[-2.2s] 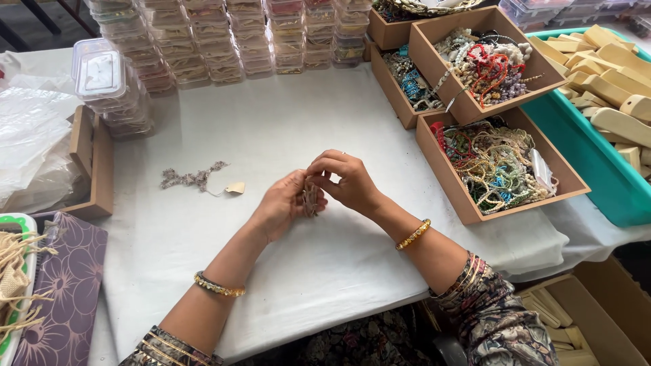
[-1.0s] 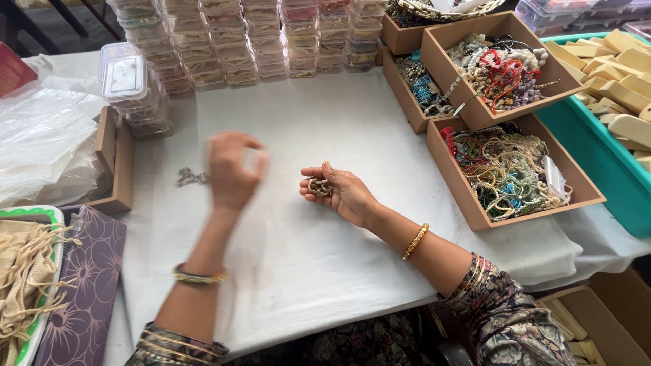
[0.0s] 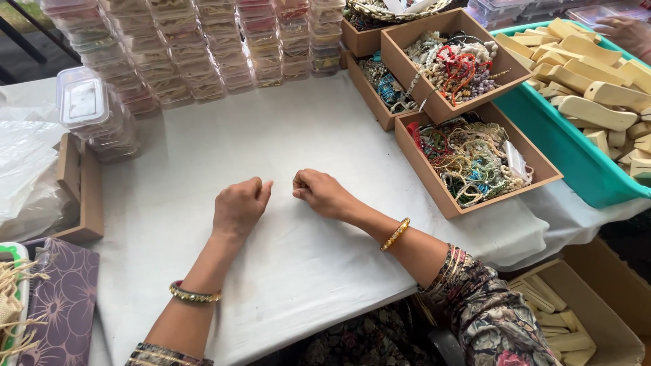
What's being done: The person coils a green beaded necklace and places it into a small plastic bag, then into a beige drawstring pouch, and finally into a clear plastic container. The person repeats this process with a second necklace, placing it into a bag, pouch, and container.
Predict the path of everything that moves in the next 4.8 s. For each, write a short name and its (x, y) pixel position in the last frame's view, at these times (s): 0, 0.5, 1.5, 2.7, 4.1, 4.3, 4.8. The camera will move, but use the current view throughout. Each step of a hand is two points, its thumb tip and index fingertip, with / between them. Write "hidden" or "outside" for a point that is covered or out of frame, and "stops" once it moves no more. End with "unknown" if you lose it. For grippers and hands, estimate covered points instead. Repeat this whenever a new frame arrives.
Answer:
left hand: (272, 186)/(256, 198) (315, 205)/(293, 213) (277, 196)/(297, 203) (317, 209)/(328, 197) (10, 171)/(5, 169) (41, 117)/(34, 120) (270, 194)/(271, 198)
right hand: (294, 191)/(298, 193) (291, 212)/(280, 219) (278, 218)/(281, 217) (305, 195)/(283, 210) (292, 213)/(294, 223) (294, 208)/(294, 217) (324, 162)/(317, 166)

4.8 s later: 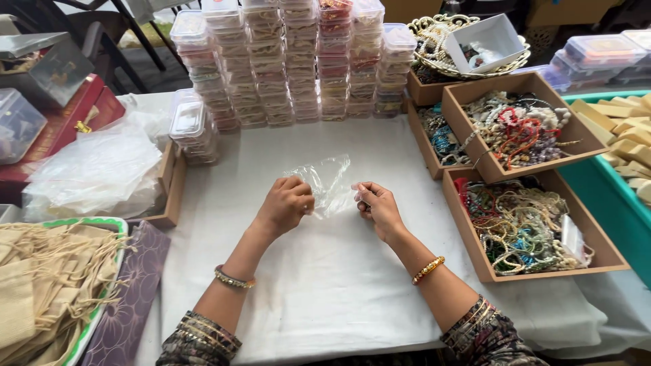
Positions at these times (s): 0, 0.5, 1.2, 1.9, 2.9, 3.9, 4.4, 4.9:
grey beaded necklace with paper tag: hidden hidden hidden hidden (337, 230) (325, 220) (318, 214) (327, 215)
small clear plastic bag: (325, 186) (328, 210) (321, 183) (329, 204) (317, 208) (319, 211) (327, 200) (331, 192)
left hand: (307, 206)/(307, 210) (300, 199)/(312, 195) (317, 201)/(315, 194) (326, 226)/(338, 212) (335, 235)/(340, 217) (338, 255)/(341, 223) (306, 189)/(313, 192) (322, 201)/(326, 200)
right hand: (359, 187)/(353, 189) (341, 201)/(345, 210) (346, 196)/(353, 206) (361, 197)/(355, 184) (347, 218)/(338, 217) (373, 209)/(346, 194) (343, 204)/(346, 179) (349, 195)/(347, 193)

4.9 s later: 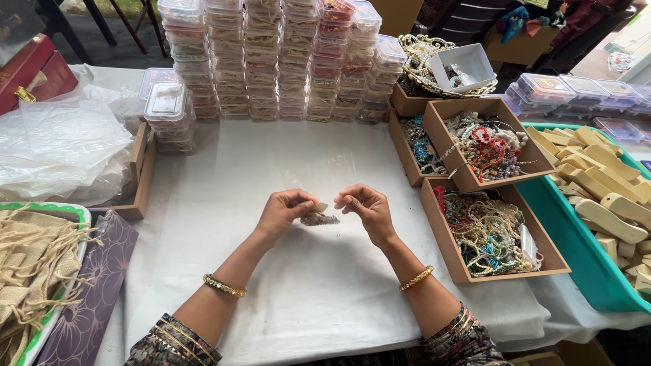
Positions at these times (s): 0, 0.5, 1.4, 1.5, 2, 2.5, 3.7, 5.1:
grey beaded necklace with paper tag: (318, 219) (312, 214) (315, 210) (316, 210) (317, 209) (319, 214) (322, 221) (323, 236)
small clear plastic bag: (323, 195) (308, 184) (330, 211) (331, 214) (323, 211) (325, 214) (324, 214) (324, 237)
left hand: (314, 204)/(317, 203) (305, 193)/(310, 197) (302, 199)/(307, 196) (301, 204)/(306, 199) (306, 222)/(297, 220) (310, 218)/(307, 183) (324, 204)/(327, 207) (315, 242)/(310, 226)
right hand: (343, 199)/(340, 197) (332, 211)/(336, 200) (347, 199)/(347, 199) (347, 201)/(347, 201) (345, 213)/(344, 216) (346, 219)/(353, 205) (337, 208)/(338, 196) (332, 235)/(333, 226)

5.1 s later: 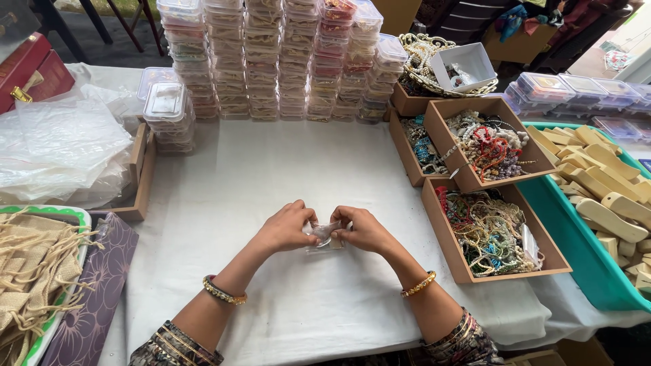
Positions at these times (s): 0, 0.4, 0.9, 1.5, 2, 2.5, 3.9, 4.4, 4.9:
grey beaded necklace with paper tag: (323, 235) (326, 216) (332, 214) (366, 186) (368, 186) (359, 189) hidden hidden (327, 227)
small clear plastic bag: (324, 236) (326, 213) (328, 208) (367, 182) (370, 182) (361, 187) (326, 211) (332, 208) (327, 225)
left hand: (316, 241)/(310, 225) (322, 213)/(320, 199) (329, 211)/(316, 176) (280, 205)/(263, 174) (396, 324)/(395, 275) outside/(418, 359) (321, 213)/(317, 187) (323, 204)/(320, 185) (316, 246)/(315, 224)
right hand: (332, 234)/(333, 225) (333, 223)/(331, 201) (335, 208)/(337, 187) (367, 183)/(370, 177) (368, 181)/(371, 176) (362, 186)/(364, 181) (331, 234)/(328, 198) (338, 212)/(330, 200) (333, 219)/(329, 213)

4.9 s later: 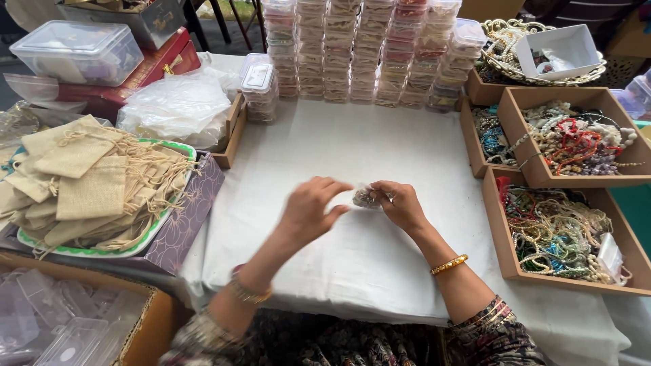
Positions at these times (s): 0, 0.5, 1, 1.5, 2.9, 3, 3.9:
small clear plastic bag: (366, 197) (362, 205) (366, 201) (408, 177) (400, 180) (400, 180) (395, 185)
beige drawstring pouch: (92, 193) (92, 193) (171, 183) (363, 186) (363, 179) (363, 178) (374, 186)
left hand: (345, 203)/(346, 184) (103, 193)/(89, 177) (171, 158)/(167, 154) (339, 180)/(347, 179) (391, 203)/(371, 185) (387, 199)/(369, 184) (371, 189)/(369, 185)
right hand: (373, 193)/(370, 187) (369, 202)/(367, 194) (374, 197)/(371, 192) (414, 172)/(414, 167) (398, 183)/(400, 180) (398, 183)/(399, 180) (388, 190)/(387, 183)

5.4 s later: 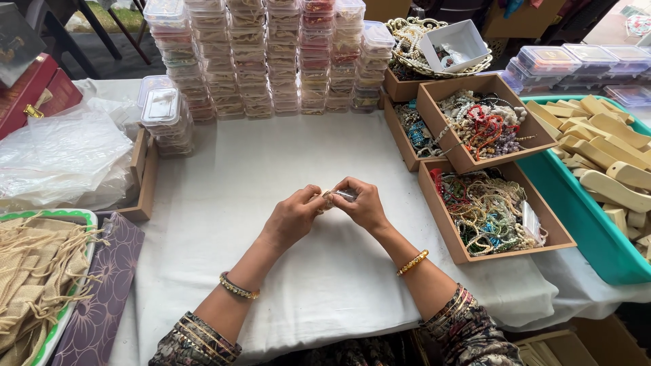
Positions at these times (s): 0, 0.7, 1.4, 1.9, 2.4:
left hand: (323, 210)/(327, 200) (322, 203)/(320, 201) (323, 208)/(319, 199) (317, 203)/(317, 199) (315, 204)/(313, 200)
right hand: (330, 195)/(334, 194) (325, 201)/(328, 195) (325, 208)/(329, 198) (327, 206)/(334, 200) (329, 204)/(338, 199)

